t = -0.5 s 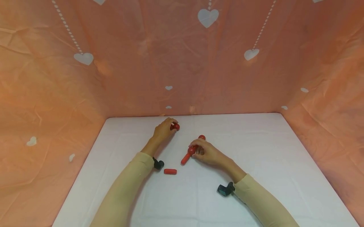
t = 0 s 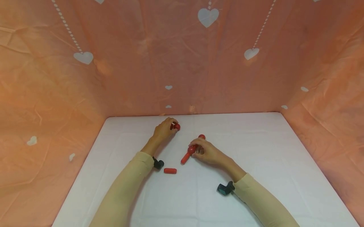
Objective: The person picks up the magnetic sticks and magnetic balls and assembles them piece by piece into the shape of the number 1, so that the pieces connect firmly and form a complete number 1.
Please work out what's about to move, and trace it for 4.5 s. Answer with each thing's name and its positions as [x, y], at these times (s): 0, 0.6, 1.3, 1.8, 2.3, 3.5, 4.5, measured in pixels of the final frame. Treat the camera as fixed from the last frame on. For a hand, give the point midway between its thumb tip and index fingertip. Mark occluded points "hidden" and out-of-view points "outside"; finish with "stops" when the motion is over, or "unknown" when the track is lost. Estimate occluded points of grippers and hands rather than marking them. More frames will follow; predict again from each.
red magnetic ball: [177, 127] [180, 128] [180, 132] [178, 137] [177, 144] [175, 156] [176, 160]
left hand: [175, 127] [178, 128] [178, 132] [177, 138] [175, 145] [173, 158] [174, 162]

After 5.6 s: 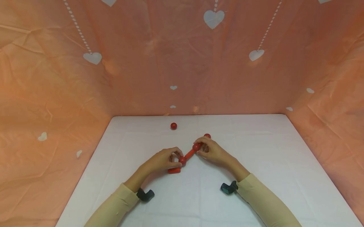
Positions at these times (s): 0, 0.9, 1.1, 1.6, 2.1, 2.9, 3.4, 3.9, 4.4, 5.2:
red magnetic stick: [174, 171] [174, 171] [174, 171] [174, 171] [174, 171] [175, 170] [175, 169] [175, 166] [175, 162] [177, 162]
left hand: [180, 162] [182, 162] [182, 162] [179, 161] [176, 166] [175, 172] [175, 172] [174, 169] [173, 166] [175, 166]

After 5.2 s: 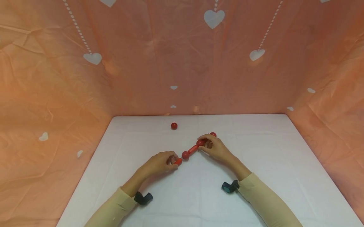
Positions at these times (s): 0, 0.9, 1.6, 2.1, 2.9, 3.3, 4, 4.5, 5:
left hand: [176, 165] [177, 165] [177, 165] [177, 164] [173, 144] [171, 137] [171, 130] [170, 126] [171, 125]

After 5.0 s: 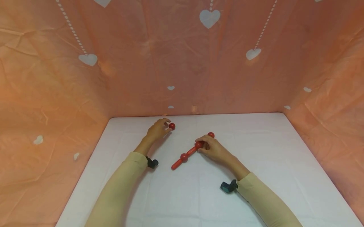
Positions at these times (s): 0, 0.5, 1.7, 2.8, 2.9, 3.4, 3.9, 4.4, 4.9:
red magnetic ball: [172, 126] [172, 127] [171, 128] [168, 134] [168, 134] [165, 140] [164, 148] [164, 154] [165, 159]
left hand: [169, 126] [170, 127] [169, 128] [167, 134] [167, 135] [164, 142] [162, 149] [163, 155] [163, 161]
right hand: [195, 147] [195, 147] [195, 147] [193, 146] [193, 146] [191, 147] [187, 151] [182, 156] [180, 158]

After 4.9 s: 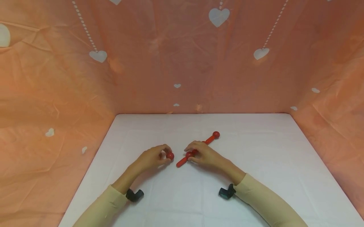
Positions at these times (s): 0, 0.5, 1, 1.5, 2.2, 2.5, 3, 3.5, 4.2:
red magnetic ball: [171, 156] [171, 160] [171, 164] [171, 166] [172, 167] [173, 168] stops
left hand: [168, 158] [169, 162] [169, 166] [168, 167] [169, 168] [170, 169] stops
right hand: [184, 156] [183, 159] [182, 161] [182, 161] [182, 160] [182, 160] [182, 160] [188, 156] [192, 156]

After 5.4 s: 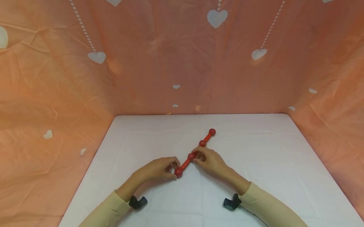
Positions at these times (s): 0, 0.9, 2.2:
red magnetic ball: [191, 157] [196, 157] [200, 156]
red magnetic stick: [185, 165] [192, 166] [201, 166]
red magnetic ball: [179, 172] [188, 176] [201, 177]
left hand: [175, 174] [185, 177] [197, 178]
right hand: [191, 158] [195, 157] [199, 156]

